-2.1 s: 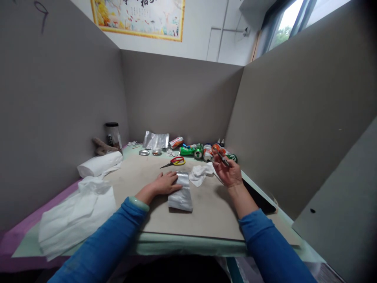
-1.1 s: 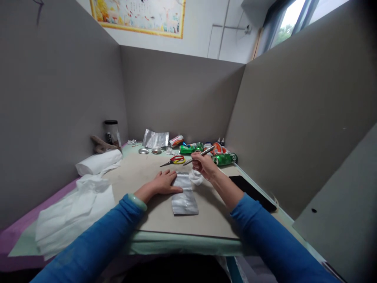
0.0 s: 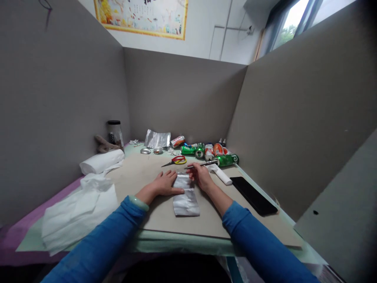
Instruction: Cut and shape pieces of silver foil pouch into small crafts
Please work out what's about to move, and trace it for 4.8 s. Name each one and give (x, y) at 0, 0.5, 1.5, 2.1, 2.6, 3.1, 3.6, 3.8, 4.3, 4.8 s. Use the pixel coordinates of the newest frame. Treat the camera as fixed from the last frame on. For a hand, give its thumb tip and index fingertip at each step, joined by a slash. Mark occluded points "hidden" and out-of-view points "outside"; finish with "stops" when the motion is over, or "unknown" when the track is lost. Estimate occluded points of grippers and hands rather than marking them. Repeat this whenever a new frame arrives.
black pen: (201, 165) (203, 163) (192, 168) (193, 168) (193, 168) (192, 168) (192, 168) (195, 166) (214, 163) (198, 164)
right hand: (191, 163)/(188, 167) (193, 161)/(194, 163) (181, 172)/(183, 175) (181, 172)/(183, 175) (181, 172)/(183, 175) (181, 172)/(183, 175) (181, 172)/(184, 175) (183, 169)/(186, 174) (203, 157)/(206, 163) (187, 164)/(188, 168)

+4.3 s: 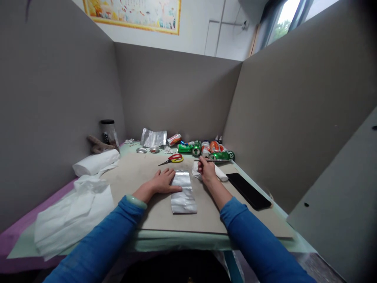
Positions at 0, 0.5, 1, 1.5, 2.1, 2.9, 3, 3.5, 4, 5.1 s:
black pen: (210, 160) (194, 162) (198, 160) (201, 160) (188, 166) (186, 167) (186, 167) (195, 163) (187, 167) (186, 167)
right hand: (200, 155)/(202, 161) (183, 162)/(185, 167) (186, 160)/(187, 164) (191, 158)/(193, 161) (178, 171)/(180, 175) (178, 172)/(180, 176) (178, 172)/(179, 176) (185, 163)/(187, 168) (178, 171)/(179, 176) (177, 172)/(179, 177)

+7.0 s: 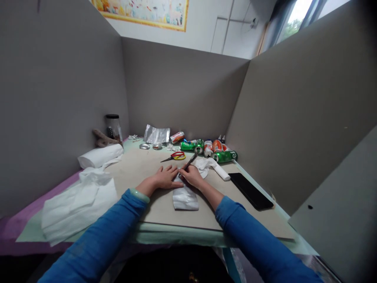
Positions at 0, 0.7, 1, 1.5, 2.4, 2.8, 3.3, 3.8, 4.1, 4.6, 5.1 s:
black pen: (188, 164) (197, 161) (190, 164) (189, 165) (188, 165) (189, 164) (189, 164) (190, 165) stops
right hand: (179, 170)/(180, 174) (186, 162)/(187, 167) (180, 169)/(182, 174) (180, 169)/(181, 174) (179, 170)/(180, 174) (179, 170)/(181, 174) (180, 170)/(181, 174) (181, 170)/(182, 174) (182, 170)/(183, 174) stops

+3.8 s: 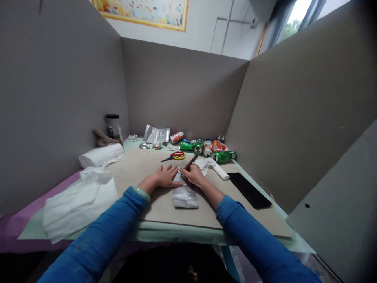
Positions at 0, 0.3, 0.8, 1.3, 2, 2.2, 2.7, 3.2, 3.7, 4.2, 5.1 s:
black pen: (189, 164) (190, 165) (192, 164) (192, 165) (194, 165) (194, 165) (195, 164) stops
right hand: (180, 169)/(182, 173) (181, 169)/(183, 173) (183, 170)/(185, 174) (184, 170)/(185, 174) (186, 170)/(187, 175) (186, 170)/(187, 175) (186, 170)/(188, 175) (187, 170)/(189, 176) (188, 171)/(190, 176) stops

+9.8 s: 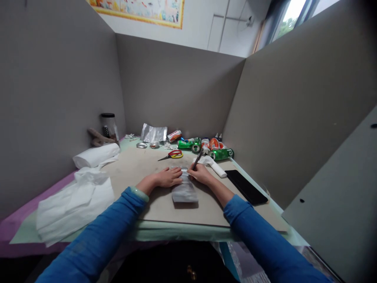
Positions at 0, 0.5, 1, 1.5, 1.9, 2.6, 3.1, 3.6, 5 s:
silver foil strip: (184, 186) (183, 188) (184, 187) (184, 187) (184, 187) (184, 187) (184, 187) (184, 187) (179, 179)
black pen: (196, 161) (197, 161) (201, 162) (198, 163) (199, 163) (198, 162) (198, 162) (198, 163) (203, 166)
left hand: (182, 182)/(184, 174) (183, 186)/(184, 173) (184, 185)/(184, 173) (183, 185)/(184, 173) (183, 185)/(183, 173) (183, 185)/(183, 173) (183, 185)/(183, 173) (183, 185)/(183, 173) (180, 179)/(179, 164)
right hand: (189, 171)/(190, 175) (189, 171)/(190, 175) (190, 167)/(192, 171) (188, 169)/(190, 173) (188, 169)/(189, 173) (188, 170)/(189, 174) (189, 170)/(190, 174) (190, 170)/(191, 174) (194, 163)/(193, 164)

